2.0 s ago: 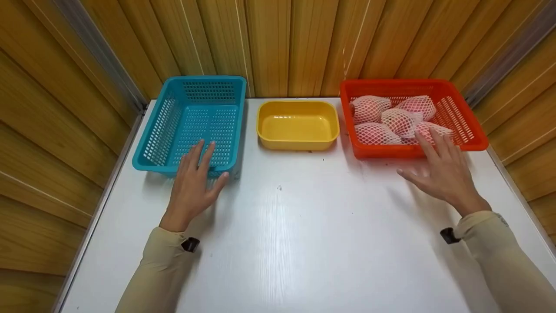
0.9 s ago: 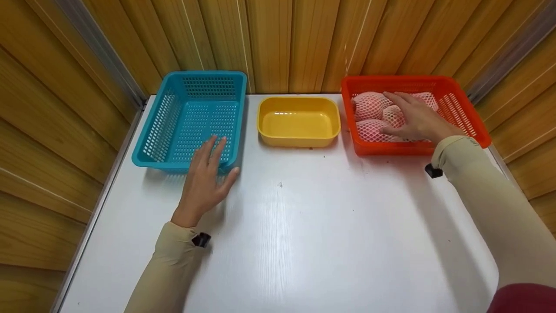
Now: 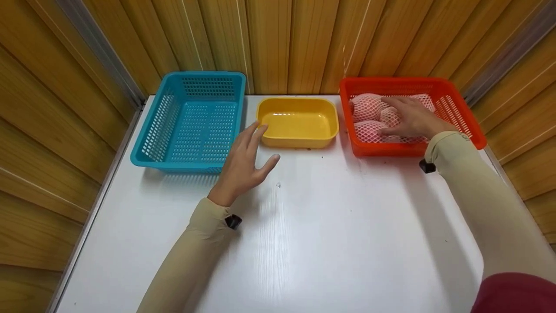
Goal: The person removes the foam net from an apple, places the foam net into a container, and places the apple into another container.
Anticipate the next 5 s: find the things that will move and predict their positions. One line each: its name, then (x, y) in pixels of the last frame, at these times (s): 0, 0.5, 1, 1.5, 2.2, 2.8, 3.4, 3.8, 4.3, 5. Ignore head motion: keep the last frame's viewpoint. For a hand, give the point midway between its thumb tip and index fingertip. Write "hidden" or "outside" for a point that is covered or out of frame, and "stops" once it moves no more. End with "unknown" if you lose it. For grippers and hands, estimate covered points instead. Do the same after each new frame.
red apple: (393, 117) (393, 117) (393, 117) (393, 117) (390, 118) (389, 119) (389, 118) (392, 114) (399, 107) (405, 99)
white foam net: (392, 116) (392, 116) (392, 116) (392, 117) (390, 118) (388, 119) (389, 117) (392, 114) (397, 107) (403, 100)
left hand: (277, 143) (314, 138) (344, 138) (360, 136) (366, 135) unknown
right hand: (384, 118) (391, 115) (394, 117) (394, 118) (390, 125) (390, 125) (395, 123) (397, 119) (403, 111) (407, 105)

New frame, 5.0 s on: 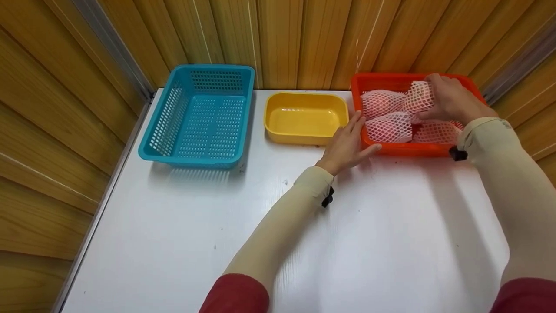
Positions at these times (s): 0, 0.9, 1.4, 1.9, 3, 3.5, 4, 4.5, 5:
red apple: (421, 96) (436, 93) (437, 97) (432, 102) (408, 118) (397, 127) (384, 134) (367, 144) (346, 157)
white foam net: (420, 97) (434, 94) (434, 97) (430, 102) (407, 118) (395, 127) (382, 134) (365, 144) (345, 158)
left hand: (377, 134) (379, 135) (378, 133) (369, 128) (330, 134) (319, 137) (308, 138) (302, 145) (300, 154)
right hand: (423, 102) (441, 97) (440, 99) (435, 104) (411, 121) (400, 130) (388, 138) (373, 148) (348, 163)

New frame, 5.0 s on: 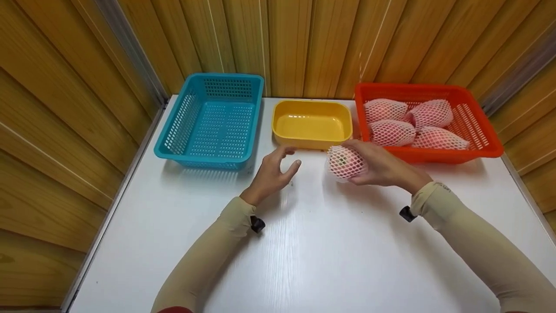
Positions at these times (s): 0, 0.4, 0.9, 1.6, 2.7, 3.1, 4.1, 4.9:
red apple: (347, 161) (336, 169) (326, 175) (325, 175) (324, 174) (323, 174) (315, 174) (301, 177)
white foam net: (347, 162) (334, 170) (324, 175) (324, 175) (326, 174) (327, 174) (324, 175) (331, 166)
left hand: (303, 157) (303, 168) (303, 175) (311, 176) (320, 175) (320, 177) (317, 178) (310, 179)
right hand: (349, 166) (339, 172) (328, 177) (327, 177) (330, 175) (332, 175) (336, 176) (342, 161)

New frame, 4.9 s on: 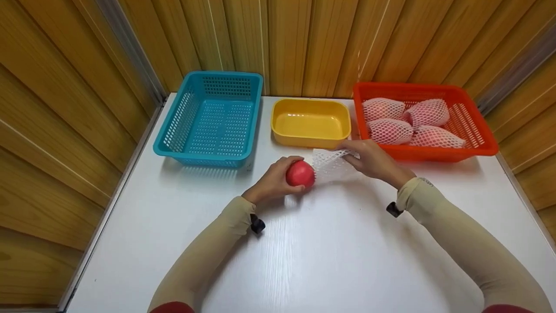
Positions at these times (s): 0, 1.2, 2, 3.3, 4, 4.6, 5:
white foam net: (330, 163) (325, 126) (319, 109) (322, 118) stops
right hand: (341, 159) (338, 129) (326, 119) (331, 124) (335, 129) (322, 128) (321, 127)

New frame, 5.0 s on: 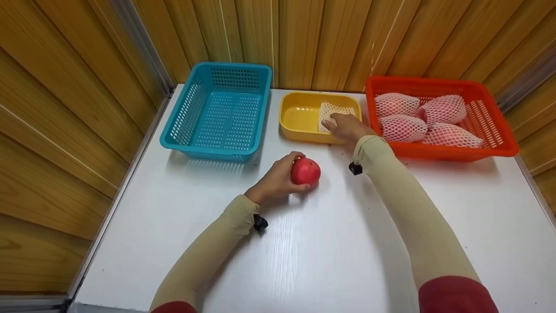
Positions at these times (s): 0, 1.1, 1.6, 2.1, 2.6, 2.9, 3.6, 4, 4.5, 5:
red apple: (305, 172) (293, 148) (251, 115) (224, 108) (213, 104) (214, 109) (210, 118) (209, 123) (210, 129) (211, 129)
left hand: (313, 175) (301, 151) (258, 116) (228, 110) (217, 107) (218, 113) (217, 123) stops
right hand: (331, 122) (321, 121) (304, 125) (287, 131) (266, 145) (258, 154) (258, 161) unknown

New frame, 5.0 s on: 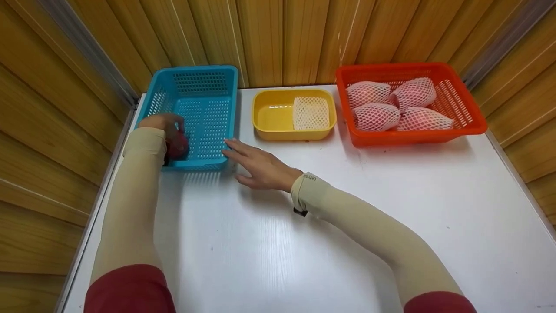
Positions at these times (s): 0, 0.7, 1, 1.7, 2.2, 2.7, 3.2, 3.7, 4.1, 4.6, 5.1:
left hand: (184, 135) (188, 141) (187, 140) (187, 123) (193, 105) (206, 103) (224, 107) (252, 113) (283, 115) (316, 120) (334, 127)
right hand: (233, 167) (233, 166) (233, 167) (232, 168) (243, 157) (267, 143) (295, 125) (327, 106) (356, 98) (378, 99) (395, 99)

